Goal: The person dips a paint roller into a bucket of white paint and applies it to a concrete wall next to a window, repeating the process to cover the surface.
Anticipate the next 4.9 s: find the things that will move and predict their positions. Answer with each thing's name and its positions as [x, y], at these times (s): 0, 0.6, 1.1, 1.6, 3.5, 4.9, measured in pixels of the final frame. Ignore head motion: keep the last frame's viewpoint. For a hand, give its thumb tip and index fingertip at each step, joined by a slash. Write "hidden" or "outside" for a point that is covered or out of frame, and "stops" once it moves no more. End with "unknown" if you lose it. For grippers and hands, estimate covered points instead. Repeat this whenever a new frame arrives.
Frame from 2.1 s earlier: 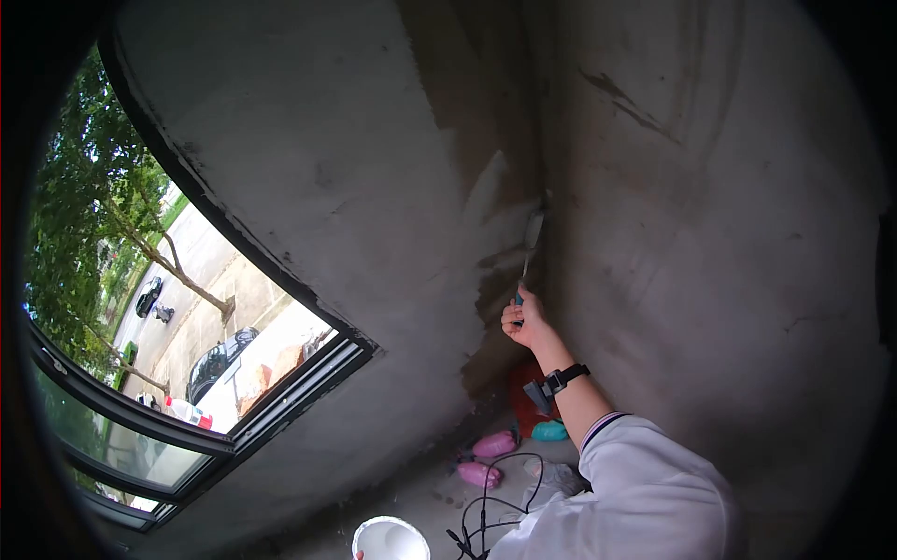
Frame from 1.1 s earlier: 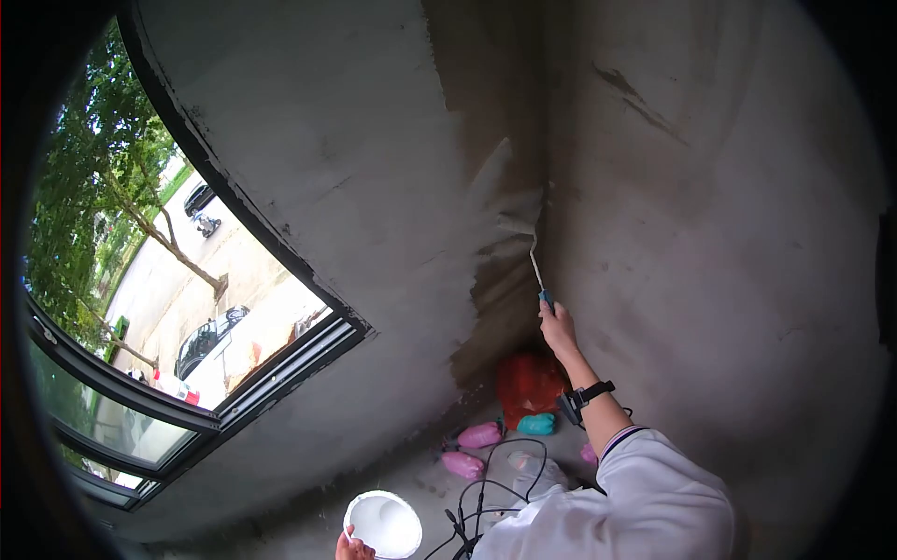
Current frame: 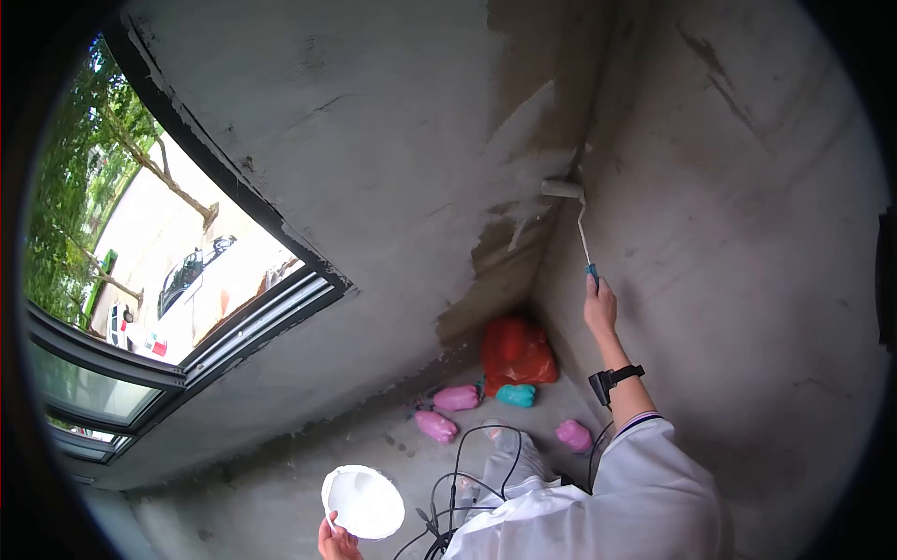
small white paint bucket: [363, 503] [361, 513] [358, 510] [372, 504] [342, 497] [316, 506]
paint roller with blue handle: [582, 230] [552, 249] [546, 250] [561, 223] [487, 304] [365, 498]
left hand: [330, 533]/[331, 518] [329, 536]/[327, 518] [324, 536]/[326, 519] [333, 531]/[334, 514] [307, 516]/[314, 501] [338, 511]/[344, 492]
right hand: [588, 279]/[593, 288] [574, 298]/[570, 313] [573, 285]/[561, 303] [579, 266]/[576, 293] [505, 341]/[515, 353] [394, 503]/[389, 490]

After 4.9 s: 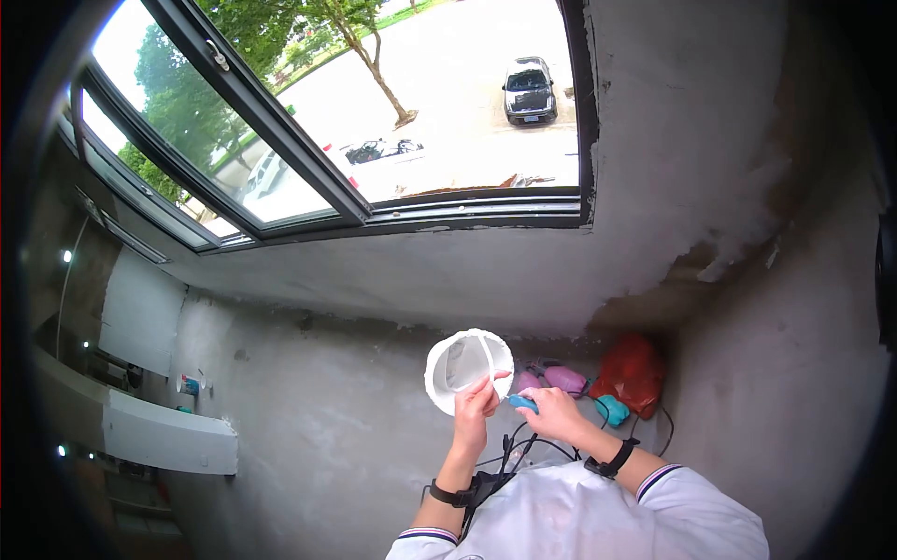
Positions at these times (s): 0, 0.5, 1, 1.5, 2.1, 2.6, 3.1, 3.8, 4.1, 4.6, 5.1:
small white paint bucket: [469, 371] [445, 379] [432, 388] [467, 365] [438, 345] [435, 372] [456, 372] [398, 362] [407, 355] [397, 356] [364, 352]
paint roller with blue handle: [500, 393] [489, 396] [474, 404] [489, 368] [486, 376] [465, 390] [470, 377] [424, 376] [432, 366] [431, 360] [405, 362]
left hand: [490, 384]/[505, 373] [495, 383]/[507, 375] [443, 377]/[452, 372] [439, 350]/[444, 347] [487, 371]/[488, 364] [431, 361]/[432, 358] [435, 361]/[437, 363] [384, 352]/[390, 347] [389, 349]/[392, 344] [391, 351]/[391, 345] [395, 361]/[399, 354]
right hand: [523, 410]/[525, 398] [503, 410]/[501, 393] [495, 414]/[497, 406] [518, 400]/[522, 396] [489, 379]/[486, 369] [481, 395]/[493, 392] [484, 382]/[489, 376] [447, 375]/[443, 391] [447, 375]/[452, 374] [452, 370]/[457, 368] [435, 389]/[421, 361]

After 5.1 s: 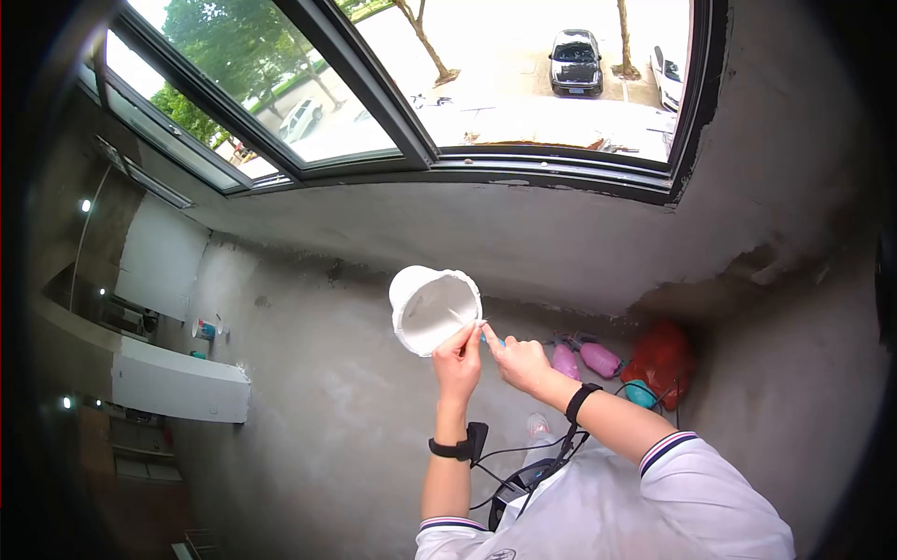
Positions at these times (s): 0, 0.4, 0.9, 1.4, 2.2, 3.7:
small white paint bucket: [436, 311] [424, 347] [427, 332] [453, 349] [541, 324] [553, 313]
paint roller with blue handle: [474, 325] [459, 359] [457, 342] [486, 359] [637, 301] hidden
left hand: [473, 324]/[477, 316] [418, 338]/[420, 332] [429, 353]/[434, 346] [435, 333]/[441, 330] [511, 300]/[524, 297] [513, 318]/[523, 313]
right hand: [504, 358]/[493, 325] [486, 386]/[476, 367] [482, 364]/[479, 350] [508, 379]/[510, 377] [676, 368]/[683, 347] unknown

